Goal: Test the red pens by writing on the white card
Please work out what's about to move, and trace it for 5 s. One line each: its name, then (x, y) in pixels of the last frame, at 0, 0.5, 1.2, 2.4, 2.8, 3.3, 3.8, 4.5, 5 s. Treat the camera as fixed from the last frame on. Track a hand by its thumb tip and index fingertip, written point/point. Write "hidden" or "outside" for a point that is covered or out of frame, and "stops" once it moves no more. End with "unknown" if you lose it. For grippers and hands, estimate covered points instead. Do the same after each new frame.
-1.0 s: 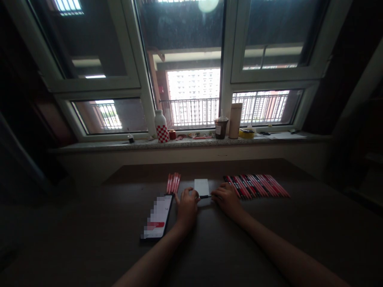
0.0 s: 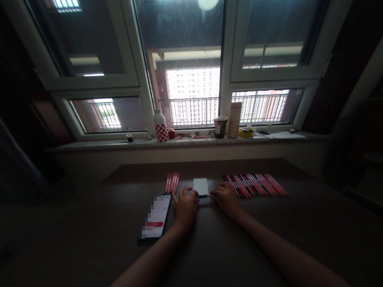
left hand: (196, 199)/(198, 196) (195, 197)/(197, 197) (195, 198)/(197, 196) (191, 196)/(194, 195) (190, 194)/(195, 192) (189, 199)/(194, 196) (196, 198)/(197, 197) (192, 197)/(194, 197) (192, 197)/(194, 192)

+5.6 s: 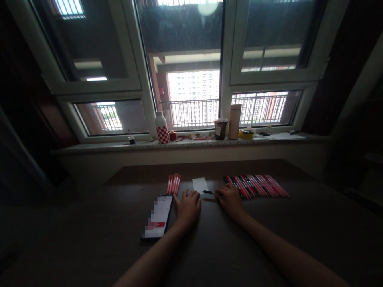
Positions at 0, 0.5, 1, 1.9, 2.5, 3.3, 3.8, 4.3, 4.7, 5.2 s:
left hand: (200, 199)/(201, 194) (194, 198)/(195, 196) (193, 197)/(195, 193) (194, 197)/(196, 197) (192, 196)/(193, 194) (195, 199)/(194, 198) (195, 198)/(193, 198) (194, 198)/(193, 198) (198, 198)/(197, 194) (197, 198)/(199, 198)

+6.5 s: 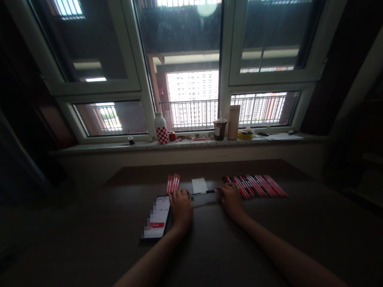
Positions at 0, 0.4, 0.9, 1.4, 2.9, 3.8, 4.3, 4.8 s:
clear pen barrel: (214, 191) (217, 189) (217, 190) (216, 191) (208, 196) (208, 196) (208, 195) (210, 193)
black pen grip: (210, 191) (212, 189) (212, 190) (211, 190) (204, 196) (202, 197) (200, 195) (198, 195)
left hand: (187, 196)/(188, 195) (185, 195)/(186, 195) (193, 196)/(192, 195) (195, 201)/(194, 200) (200, 200)/(199, 195) (198, 199)/(199, 196) (196, 198)/(197, 194) (197, 198)/(196, 196)
right hand: (221, 192)/(216, 190) (225, 191)/(219, 189) (222, 192)/(218, 190) (222, 192)/(218, 190) (213, 197)/(210, 194) (214, 197)/(211, 194) (216, 195)/(212, 193) (217, 194)/(214, 192)

